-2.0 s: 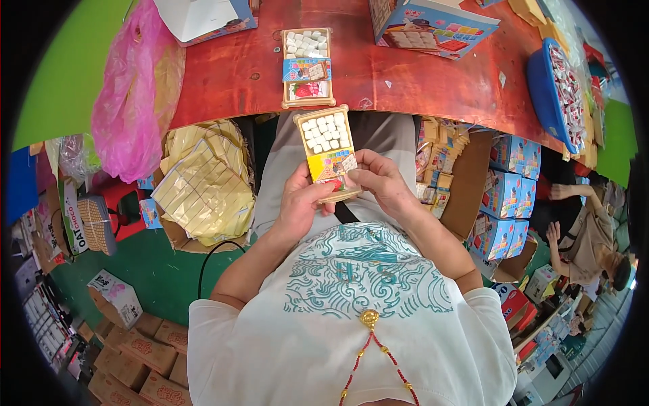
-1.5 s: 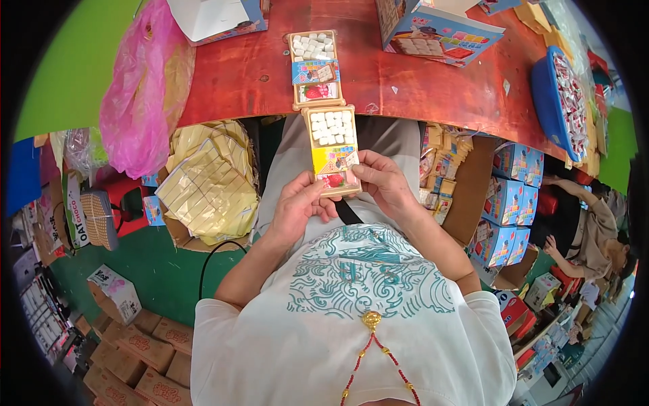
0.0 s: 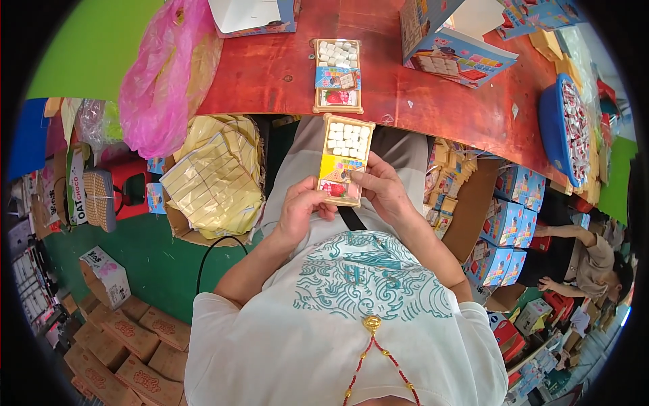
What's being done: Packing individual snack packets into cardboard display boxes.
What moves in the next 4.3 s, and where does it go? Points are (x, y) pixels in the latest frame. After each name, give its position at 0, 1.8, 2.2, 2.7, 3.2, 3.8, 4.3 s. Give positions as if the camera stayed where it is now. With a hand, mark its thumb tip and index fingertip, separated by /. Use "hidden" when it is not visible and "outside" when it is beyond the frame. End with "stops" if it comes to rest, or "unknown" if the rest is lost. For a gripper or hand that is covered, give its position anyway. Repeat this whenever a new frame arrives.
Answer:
marshmallow snack tray with yellow label: (345, 161) (338, 91) (320, 52) (319, 60) (314, 66) stops
marshmallow snack tray with purple label: hidden hidden hidden (434, 184) (400, 181) (411, 186) (410, 189)
marshmallow snack tray with blue label: hidden hidden hidden hidden (461, 189) (461, 189) (443, 187)
left hand: (321, 191)/(333, 189) (310, 96)/(309, 75) (325, 94)/(316, 58) (315, 73)/(316, 45) (386, 196)/(396, 188) (428, 188)/(426, 187) (427, 188)/(429, 184)
right hand: (354, 172)/(346, 154) (361, 82)/(371, 43) (335, 80)/(341, 66) (431, 205)/(432, 200) (404, 184)/(403, 189) (433, 201)/(428, 196) (436, 186)/(434, 186)

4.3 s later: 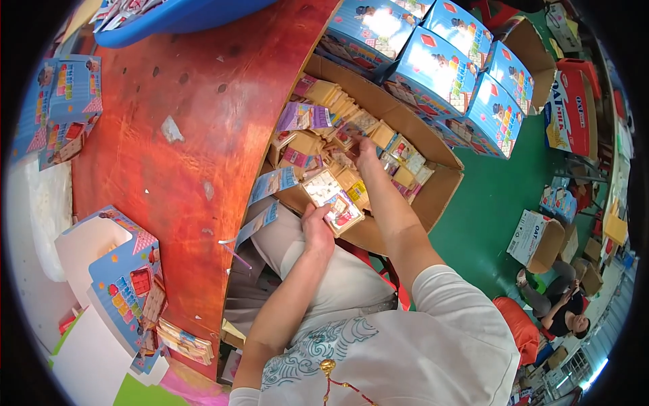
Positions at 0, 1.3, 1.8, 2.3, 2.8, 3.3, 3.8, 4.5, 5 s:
marshmallow snack tray with purple label: (333, 201) (203, 367) stops
marshmallow snack tray with blue label: (354, 131) (213, 382) outside outside outside outside (274, 404) (274, 398) (242, 365)
left hand: (328, 204)/(325, 195) (216, 382)/(191, 362) (230, 394)/(235, 387) (240, 400)/(243, 398) (267, 394)/(272, 393) (280, 400)/(283, 398) (278, 394)/(281, 397) (271, 390)/(261, 387) (255, 364)/(246, 349)
right hand: (353, 134)/(352, 136) (237, 365)/(223, 354) (263, 385)/(237, 381) (267, 391)/(239, 395) (278, 381)/(269, 384) (284, 377)/(275, 383) (280, 374)/(273, 380) (270, 375)/(249, 358) (248, 356)/(234, 345)

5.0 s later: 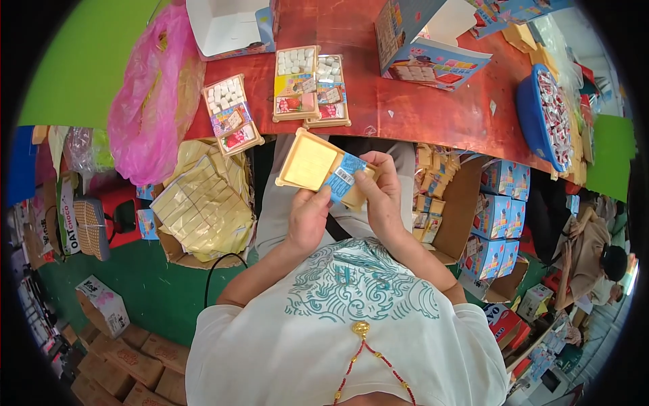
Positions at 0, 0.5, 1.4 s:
right hand: (357, 175)/(362, 155) (352, 179)/(353, 166) (357, 170)/(356, 167)

